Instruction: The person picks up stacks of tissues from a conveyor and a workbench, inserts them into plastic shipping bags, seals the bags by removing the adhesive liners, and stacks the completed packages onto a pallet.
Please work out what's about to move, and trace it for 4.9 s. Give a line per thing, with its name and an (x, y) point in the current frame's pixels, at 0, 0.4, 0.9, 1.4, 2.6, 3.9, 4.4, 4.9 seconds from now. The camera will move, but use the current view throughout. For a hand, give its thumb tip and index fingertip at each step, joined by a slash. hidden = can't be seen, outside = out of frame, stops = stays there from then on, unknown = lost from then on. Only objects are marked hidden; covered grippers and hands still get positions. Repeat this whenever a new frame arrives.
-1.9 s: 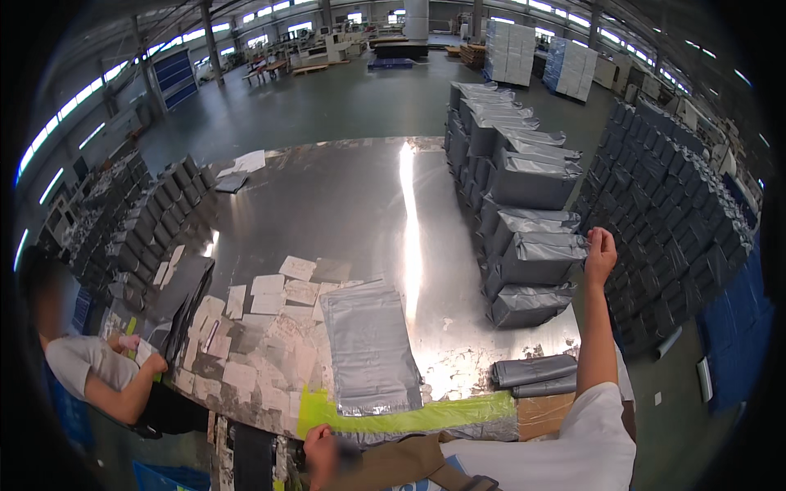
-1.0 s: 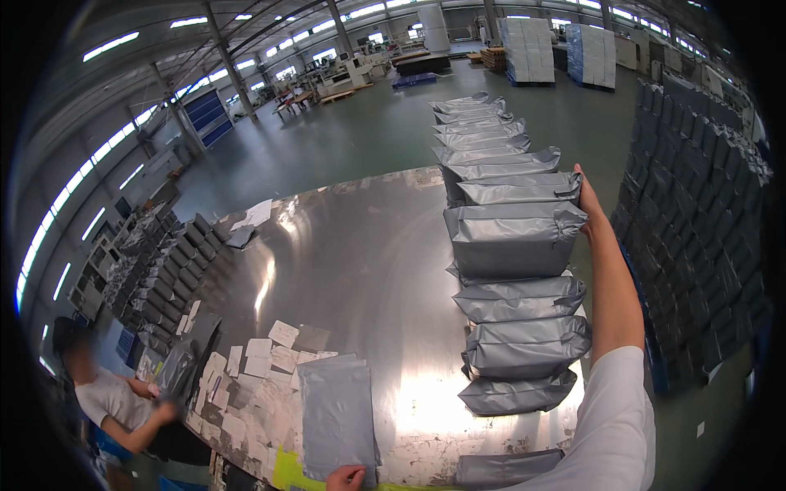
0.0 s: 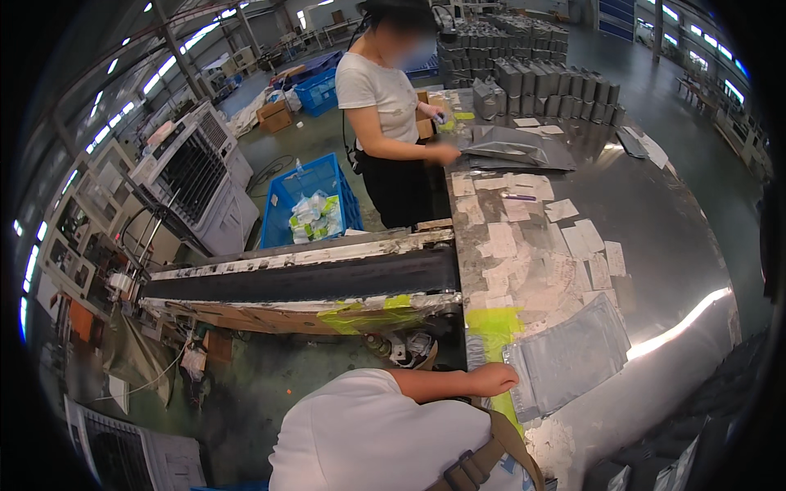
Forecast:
left hand: (512, 385)/(512, 384) (482, 360)/(483, 359) (439, 349)/(441, 348) (459, 395)/(462, 397) unknown

